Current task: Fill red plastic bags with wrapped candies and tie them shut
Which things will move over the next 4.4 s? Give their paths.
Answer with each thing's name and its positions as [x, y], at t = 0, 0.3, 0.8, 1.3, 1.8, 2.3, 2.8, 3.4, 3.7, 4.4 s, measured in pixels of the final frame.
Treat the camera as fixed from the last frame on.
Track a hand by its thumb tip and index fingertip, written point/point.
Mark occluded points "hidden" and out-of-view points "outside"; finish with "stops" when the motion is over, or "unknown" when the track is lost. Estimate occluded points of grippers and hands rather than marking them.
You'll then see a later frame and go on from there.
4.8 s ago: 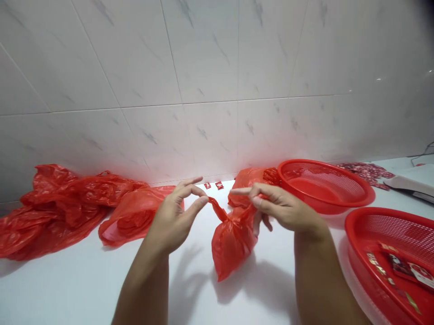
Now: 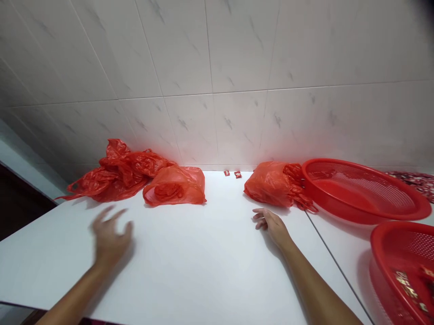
red plastic bag with loop handles: [168, 191] [170, 190] [195, 199] [252, 226] [245, 214] [245, 205] [262, 205] [248, 208] [243, 216] [245, 227]
left hand: [150, 211]/[149, 204] [180, 198]/[179, 195] [198, 199]/[193, 197] [245, 219]/[247, 211] [227, 214]/[233, 202] [242, 222]/[244, 201] [228, 216]/[242, 212] [245, 222]/[246, 220] [235, 220]/[229, 220] [244, 243]/[238, 222]
right hand: [264, 209]/[253, 212] [268, 208]/[256, 212] [265, 205]/[254, 211] [257, 216]/[254, 204] [273, 203]/[275, 204] [268, 206]/[267, 225] [300, 196]/[289, 190] [279, 207]/[272, 193] [289, 203]/[277, 204] [249, 224]/[250, 216]

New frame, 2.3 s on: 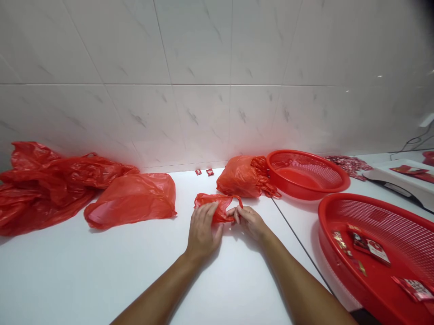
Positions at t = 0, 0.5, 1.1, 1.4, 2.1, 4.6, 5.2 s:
red plastic bag with loop handles: [217, 207] [233, 204] [220, 209] [216, 218] [220, 229] [217, 237] [225, 237]
left hand: [216, 224]/[216, 203] [201, 222]/[215, 214] [219, 224]/[220, 221] [209, 224]/[203, 225] [220, 245]/[213, 225] [211, 286]/[227, 269] [226, 249]/[219, 219]
right hand: [239, 204]/[240, 223] [266, 189]/[257, 185] [249, 203]/[242, 190] [257, 197]/[247, 201] [223, 225]/[224, 216] [229, 266]/[218, 222] [236, 215]/[231, 215]

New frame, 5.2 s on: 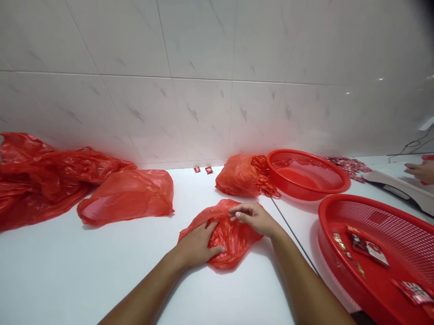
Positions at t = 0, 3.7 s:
handful of assorted wrapped candies: [359, 248] [225, 219]
left hand: [224, 249]/[218, 218] [221, 246]/[216, 206]
right hand: [235, 214]/[230, 214] [222, 226]/[222, 227]

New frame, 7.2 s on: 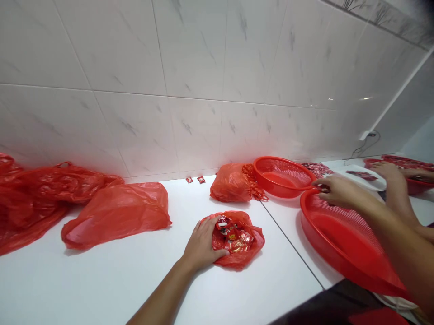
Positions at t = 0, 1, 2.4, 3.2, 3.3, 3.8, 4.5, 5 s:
red plastic bag with loop handles: [233, 240] [223, 233] [225, 227] [227, 212] [227, 209] [229, 202] [234, 219] [229, 221]
handful of assorted wrapped candies: [231, 236] [219, 225] [224, 217] hidden hidden hidden hidden hidden
left hand: [224, 253]/[221, 217] [216, 242]/[203, 215] [175, 212]/[171, 204] [190, 174]/[178, 158] [184, 170]/[176, 159] [212, 174]/[210, 167] [225, 188]/[222, 197] [234, 205]/[234, 178]
right hand: [325, 192]/[315, 188] [229, 222]/[224, 211] [255, 202]/[252, 189] [252, 172]/[244, 160] [260, 169]/[249, 162] [223, 188]/[219, 171] [223, 179]/[225, 204] [229, 199]/[223, 200]

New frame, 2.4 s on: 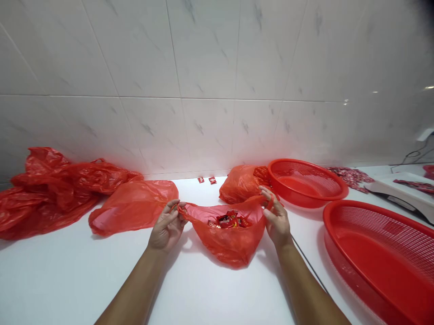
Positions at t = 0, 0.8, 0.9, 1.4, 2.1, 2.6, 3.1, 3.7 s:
red plastic bag with loop handles: [227, 233] [224, 219] [225, 216] [229, 207] [233, 228] [227, 229] stops
left hand: [178, 211]/[176, 202] [189, 174]/[180, 158] [185, 170]/[179, 159] [212, 175]/[212, 167] [227, 191]/[223, 201] [235, 211]/[238, 181] [227, 182]/[238, 188] [233, 191]/[233, 190]
right hand: [264, 209]/[261, 194] [256, 177]/[248, 162] [266, 172]/[255, 164] [223, 192]/[222, 172] [224, 182]/[226, 209] [230, 205]/[222, 205] [231, 186]/[233, 196] [234, 187]/[239, 197]

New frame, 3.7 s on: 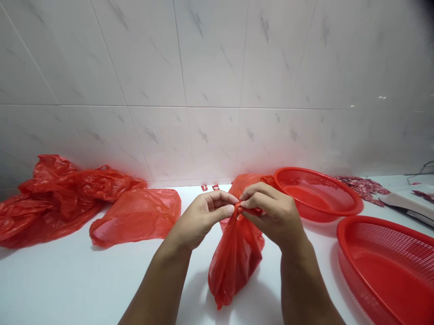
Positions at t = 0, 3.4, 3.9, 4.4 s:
right hand: [243, 205]/[248, 216] [220, 219]/[224, 226] [221, 219]/[226, 226] [224, 212]/[226, 220]

